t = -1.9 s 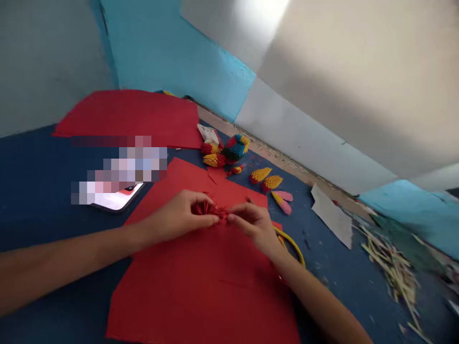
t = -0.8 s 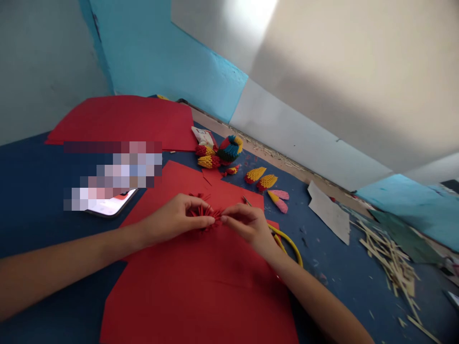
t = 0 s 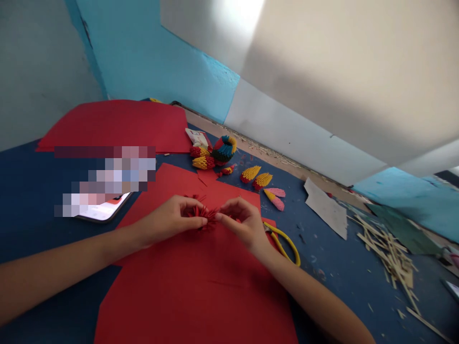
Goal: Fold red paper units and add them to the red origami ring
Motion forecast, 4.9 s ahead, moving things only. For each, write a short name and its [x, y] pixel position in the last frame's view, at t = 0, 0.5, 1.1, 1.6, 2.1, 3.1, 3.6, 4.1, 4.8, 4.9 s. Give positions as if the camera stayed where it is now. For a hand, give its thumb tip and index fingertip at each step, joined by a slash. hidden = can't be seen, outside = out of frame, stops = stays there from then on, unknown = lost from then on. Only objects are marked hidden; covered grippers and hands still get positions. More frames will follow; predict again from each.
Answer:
folded red paper unit: hidden hidden hidden [242, 205] [233, 214] [215, 215] [216, 213] [226, 207] [212, 216] [212, 215]
left hand: [210, 220]/[210, 221] [210, 221]/[209, 222] [211, 219]/[207, 220] [208, 213]/[207, 208] [210, 217]/[208, 212] [211, 219]/[214, 215] [206, 194]/[218, 212] [205, 191]/[217, 212] [214, 225]/[210, 223] [215, 225]/[210, 224]
right hand: [214, 214]/[222, 212] [214, 214]/[219, 208] [217, 208]/[217, 209] [246, 209]/[237, 204] [236, 213]/[234, 217] [216, 220]/[220, 214] [218, 217]/[222, 213] [229, 207]/[228, 207] [212, 217]/[212, 214] [213, 217]/[214, 214]

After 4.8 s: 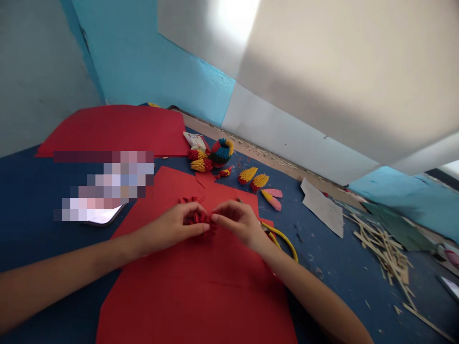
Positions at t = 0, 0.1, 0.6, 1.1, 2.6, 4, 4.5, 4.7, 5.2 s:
red origami ring: [202, 221] [202, 220] [201, 221] [200, 222] [197, 246] [203, 212] [203, 211] [200, 214] [198, 216]
left hand: [212, 226]/[209, 224] [213, 225]/[209, 225] [212, 224]/[209, 228] [210, 223]/[208, 228] [210, 223]/[225, 226] [213, 219]/[211, 211] [212, 206]/[213, 209] [208, 194]/[214, 206] [213, 218]/[210, 216]
right hand: [211, 218]/[211, 216] [211, 218]/[212, 215] [211, 219]/[211, 219] [213, 217]/[216, 218] [215, 245]/[202, 245] [216, 210]/[215, 210] [221, 204]/[219, 205] [236, 191]/[234, 195] [229, 198]/[228, 190]

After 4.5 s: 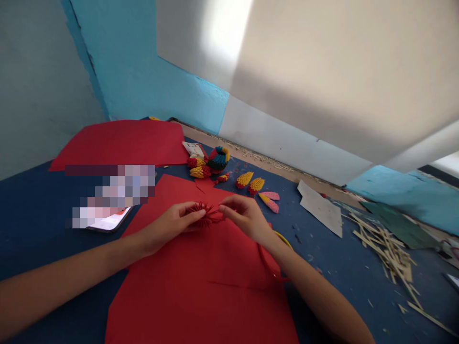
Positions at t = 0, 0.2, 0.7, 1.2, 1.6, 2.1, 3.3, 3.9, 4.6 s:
red origami ring: [202, 215] [200, 217] [197, 220] [197, 223] [196, 219] [197, 221] [199, 226] stops
folded red paper unit: [226, 204] [226, 204] [228, 199] [226, 203] [223, 201] [219, 206] [214, 219] [213, 222] [211, 223]
left hand: [210, 210]/[212, 213] [206, 199]/[213, 209] [211, 221]/[209, 219] [212, 224]/[206, 225] [212, 219]/[208, 222] [202, 196]/[212, 216] [211, 228]/[211, 229] stops
right hand: [219, 207]/[218, 209] [233, 195]/[232, 199] [227, 202]/[226, 194] [226, 202]/[224, 203] [224, 202]/[221, 201] [221, 208]/[218, 202] [219, 220]/[216, 217] [217, 223]/[214, 221] [214, 224]/[213, 223]

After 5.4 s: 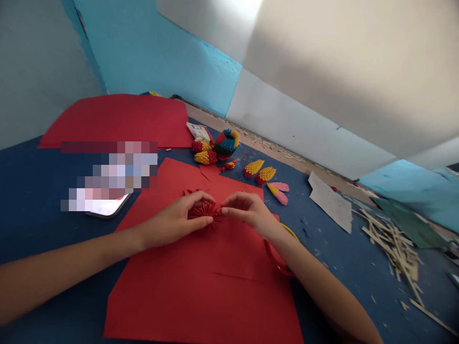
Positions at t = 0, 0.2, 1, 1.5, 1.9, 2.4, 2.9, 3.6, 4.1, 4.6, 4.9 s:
folded red paper unit: hidden hidden hidden hidden hidden [235, 198] [234, 196] [222, 207] [218, 210] stops
left hand: [213, 217]/[217, 206] [214, 217]/[216, 207] [214, 218]/[216, 211] [217, 218]/[218, 206] [219, 217]/[221, 209] [213, 204]/[209, 204] [214, 203]/[211, 203] [216, 212]/[214, 206] [215, 216]/[217, 210] stops
right hand: [221, 213]/[222, 208] [220, 214]/[221, 211] [217, 217]/[218, 214] [221, 213]/[223, 205] [220, 208]/[221, 204] [240, 200]/[230, 197] [238, 196]/[228, 196] [228, 206]/[221, 208] [225, 211]/[216, 212] stops

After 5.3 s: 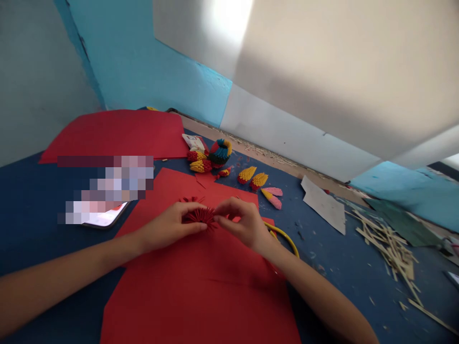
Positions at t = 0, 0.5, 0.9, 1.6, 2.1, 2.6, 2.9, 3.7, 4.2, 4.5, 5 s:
red origami ring: [199, 218] [200, 219] [197, 217] [187, 197] [194, 215] [195, 223] [195, 224] [196, 221] [196, 221] [182, 188] [185, 195]
folded red paper unit: hidden hidden hidden [206, 220] [216, 211] [216, 215] [213, 217] [209, 217] hidden hidden hidden
left hand: [209, 225]/[216, 216] [211, 224]/[215, 218] [208, 218]/[212, 214] [198, 196]/[201, 194] [202, 219]/[208, 214] [203, 227]/[208, 226] [203, 229]/[208, 229] [206, 226]/[212, 216] [206, 223]/[212, 213] [192, 182]/[195, 180] [196, 195]/[199, 189]
right hand: [216, 218]/[215, 215] [215, 219]/[217, 198] [232, 198]/[230, 192] [209, 222]/[202, 222] [220, 211]/[215, 208] [219, 215]/[214, 214] [217, 218]/[212, 218] [209, 222]/[211, 211] [208, 222]/[210, 207] [216, 203]/[214, 200] [200, 218]/[199, 217]

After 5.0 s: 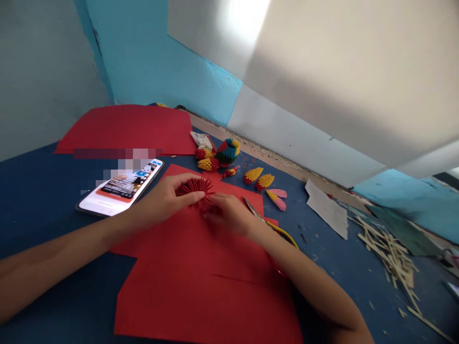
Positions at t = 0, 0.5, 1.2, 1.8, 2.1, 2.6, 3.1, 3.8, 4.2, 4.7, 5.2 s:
red origami ring: [195, 191] [197, 195] [200, 198] [201, 199] [200, 201] [202, 204] [202, 203] [205, 207] [202, 202] [193, 187] [185, 180]
folded red paper unit: [206, 208] [226, 201] [222, 201] [221, 199] [220, 198] [217, 202] [216, 201] hidden hidden hidden hidden
left hand: [206, 192]/[208, 187] [211, 198]/[211, 191] [211, 202]/[213, 195] [214, 202]/[215, 197] [216, 206]/[217, 198] [212, 208]/[216, 204] [216, 207]/[218, 202] [207, 187]/[215, 202] [214, 210]/[217, 201] [206, 182]/[204, 183] [198, 173]/[197, 171]
right hand: [206, 215]/[205, 213] [226, 196]/[227, 196] [225, 196]/[224, 199] [225, 194]/[225, 197] [227, 193]/[226, 196] [218, 202]/[221, 203] [216, 201]/[222, 200] [215, 199]/[221, 197] [219, 193]/[220, 197] [221, 194]/[216, 195] [198, 203]/[197, 202]

